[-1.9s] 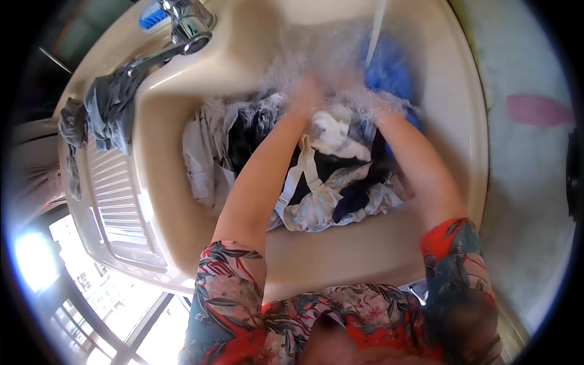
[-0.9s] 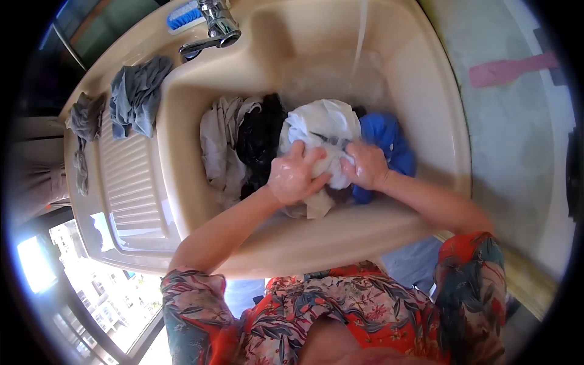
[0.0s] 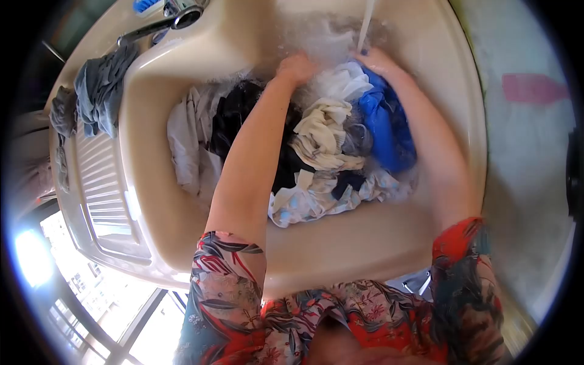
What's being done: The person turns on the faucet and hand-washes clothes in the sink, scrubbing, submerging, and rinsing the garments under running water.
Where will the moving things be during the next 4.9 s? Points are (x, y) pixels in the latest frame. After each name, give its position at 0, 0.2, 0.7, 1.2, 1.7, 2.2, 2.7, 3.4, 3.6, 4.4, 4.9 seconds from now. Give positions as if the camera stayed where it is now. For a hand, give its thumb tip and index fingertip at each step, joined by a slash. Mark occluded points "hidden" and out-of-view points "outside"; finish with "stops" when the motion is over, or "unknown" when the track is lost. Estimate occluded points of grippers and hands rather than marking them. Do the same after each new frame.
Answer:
white garment: (339, 82) (339, 113) (316, 166) (341, 109) (333, 119) (328, 169) (329, 181) (345, 107) (340, 108) (307, 160) (337, 100)
bright blue garment: (385, 119) (390, 148) (390, 160) stops
black garment with white mark: hidden hidden (344, 111) hidden hidden hidden (397, 151) (380, 71) (374, 83) (345, 140) (360, 121)
left hand: (323, 63)/(302, 57) (330, 99)/(307, 77) (310, 187)/(306, 155) (331, 86)/(321, 73) (306, 106)/(287, 76) (296, 196)/(289, 161) (288, 180)/(302, 141) (319, 78)/(314, 73) (314, 73)/(301, 45) (290, 189)/(286, 147) (317, 96)/(297, 73)
right hand: (349, 55)/(355, 51) (348, 94)/(346, 90) (325, 172)/(336, 162) (334, 93)/(331, 88) (323, 92)/(329, 83) (359, 154)/(364, 133) (410, 135)/(406, 111) (325, 66)/(330, 56) (336, 43)/(345, 28) (317, 171)/(327, 140) (313, 65)/(322, 60)

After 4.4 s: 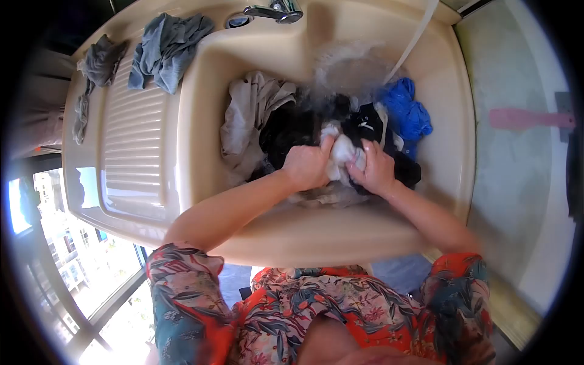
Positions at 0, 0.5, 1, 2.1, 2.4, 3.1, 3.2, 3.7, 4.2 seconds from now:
white garment: (341, 153) (364, 113) (346, 129) (362, 140) (320, 159) (348, 120) (353, 117) (345, 134) hidden
bright blue garment: (405, 111) (405, 111) (405, 111) (405, 111) (405, 111) (405, 111) (405, 111) (395, 97) (383, 134)
black garment with white mark: (374, 141) (382, 132) (388, 125) (380, 113) (356, 127) (363, 142) (380, 132) (377, 135) (342, 173)
cream garment: (380, 130) (380, 130) (380, 130) (351, 92) (334, 169) (343, 123) (338, 131) (335, 118) hidden
left hand: (324, 175)/(328, 140) (352, 107)/(337, 85) (259, 128)/(261, 119) (352, 116)/(335, 93) (319, 185)/(323, 166) (356, 120)/(344, 99) (354, 122)/(344, 100) (349, 93)/(339, 81) (336, 187)/(329, 162)
right hand: (348, 163)/(360, 140) (349, 82)/(355, 80) (373, 87)/(383, 76) (371, 92)/(371, 97) (355, 157)/(363, 160) (339, 92)/(337, 92) (357, 86)/(354, 85) (378, 94)/(381, 90) (355, 171)/(360, 158)

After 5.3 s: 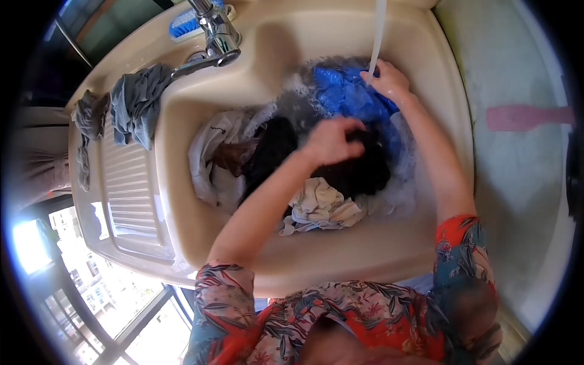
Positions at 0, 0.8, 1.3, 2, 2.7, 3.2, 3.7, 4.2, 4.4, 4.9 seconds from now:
bright blue garment: (354, 96) (333, 189) (370, 172) (358, 232) (328, 163) (332, 157) (341, 145) (348, 147) (337, 144) (343, 144)
black garment with white mark: (358, 166) (353, 205) stops
blue-grey cloth: (137, 103) (137, 103) (137, 103) (137, 103) (136, 97) (151, 78) stops
dark grey cloth: (90, 114) (90, 114) (90, 114) (90, 114) (90, 114) (90, 114) (88, 103) (94, 95) stops
small light grey cloth: (83, 166) (83, 166) (83, 166) (83, 166) (83, 166) (83, 166) (83, 166) (90, 154) (78, 134) (79, 130)
left hand: (359, 149)/(360, 128) (329, 179)/(327, 171) (329, 147)/(325, 140) (326, 177)/(323, 153) (148, 109)/(130, 100) (107, 125)/(99, 118) (97, 111)/(94, 99) (82, 158)/(80, 156) (69, 145)/(63, 140) (174, 187)/(178, 167)
right hand: (365, 73)/(372, 66) (349, 185)/(350, 180) (346, 155)/(348, 151) (343, 152)/(348, 143) (362, 141)/(362, 139) (366, 139)/(367, 137) (373, 145)/(376, 143) (379, 153)/(382, 149) (372, 150)/(375, 145) (369, 135)/(372, 132)

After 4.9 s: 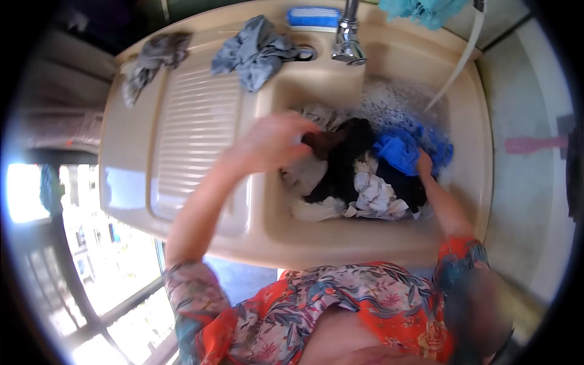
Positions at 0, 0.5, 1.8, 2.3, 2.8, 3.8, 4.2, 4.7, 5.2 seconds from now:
bright blue garment: (409, 149) (420, 151) (419, 155) (427, 157) (414, 114) (414, 128) (408, 121) (417, 127) (415, 128)
left hand: (303, 146)/(313, 130) (393, 177)/(397, 155) (388, 178)/(387, 160) (387, 153)/(384, 139) (398, 131)/(399, 102) (393, 109)/(384, 102) (397, 135)/(388, 109) (388, 113)/(394, 112) (388, 176)/(391, 149)
right hand: (415, 150)/(415, 148) (413, 147)/(412, 148) (409, 149)/(412, 148) (426, 133)/(428, 134) (404, 136)/(410, 112) (409, 111)/(413, 108) (402, 128)/(406, 117) (379, 112)/(383, 112) (397, 159)/(407, 132)

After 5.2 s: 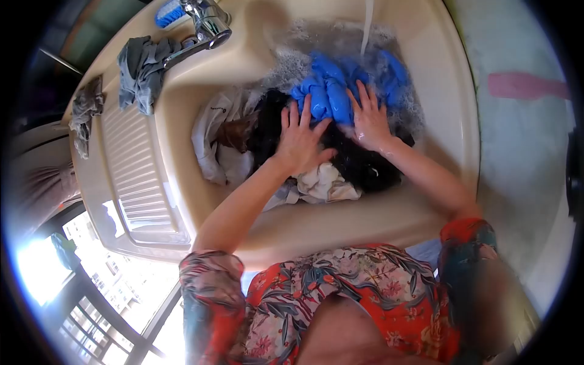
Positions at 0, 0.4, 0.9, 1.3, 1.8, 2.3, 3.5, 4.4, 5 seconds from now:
white garment: hidden (345, 74) (338, 112) (302, 107) (293, 96) (345, 140) (335, 165) stops
bright blue garment: (339, 89) (363, 102) stops
black garment with white mark: (363, 162) (375, 120) (370, 122) (384, 152) stops
pale patterned garment with straps: (319, 185) (319, 185) (319, 185) (322, 169) (376, 130) (308, 77) (342, 87) (336, 115) (300, 61)
cream garment: hidden (329, 137) (323, 93) (288, 136) (300, 120) (286, 123) stops
left hand: (331, 151)/(329, 115) (330, 102)/(327, 83) (320, 117)/(311, 104) (283, 123)/(277, 121) (286, 105)/(280, 112) (339, 99)/(332, 66) (350, 94)/(333, 61) (334, 120)/(335, 113) (287, 100)/(292, 99)
right hand: (345, 123)/(349, 86) (352, 88)/(353, 74) (343, 86)/(344, 79) (354, 185)/(347, 162) (399, 105)/(388, 90) (353, 102)/(349, 85) (358, 69)/(360, 44) (353, 130)/(360, 129) (361, 60)/(360, 42)

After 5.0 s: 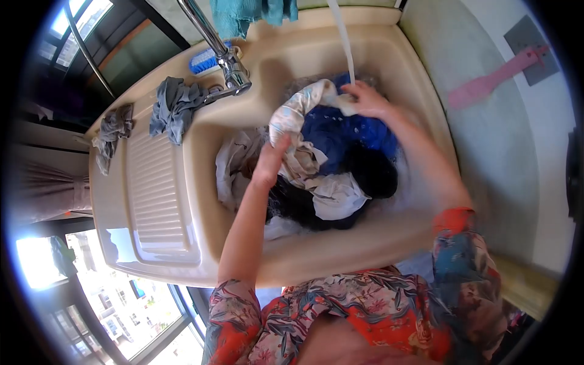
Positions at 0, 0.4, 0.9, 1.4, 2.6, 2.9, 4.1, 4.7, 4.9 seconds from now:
bright blue garment: (345, 132) (345, 132) (345, 132) (345, 132) (345, 132) (345, 132) (345, 132) (363, 144) (364, 147)
pale patterned garment with straps: (299, 109) (300, 132) (327, 123) (326, 107) (320, 122) (305, 128) (311, 140) (329, 121) (329, 127)
left hand: (289, 138)/(293, 140) (290, 141)/(288, 138) (304, 154)/(296, 135) (308, 150)/(297, 137) (296, 116)/(312, 118) (292, 114)/(306, 111) (312, 127)/(310, 122) (330, 139)/(324, 129) (319, 127)/(316, 125)
right hand: (347, 107)/(345, 93) (346, 118)/(351, 120) (373, 153)/(371, 143) (364, 61)/(361, 60) (334, 93)/(338, 94) (310, 128)/(312, 126) (297, 127)/(307, 127) (354, 125)/(356, 122) (361, 138)/(365, 138)

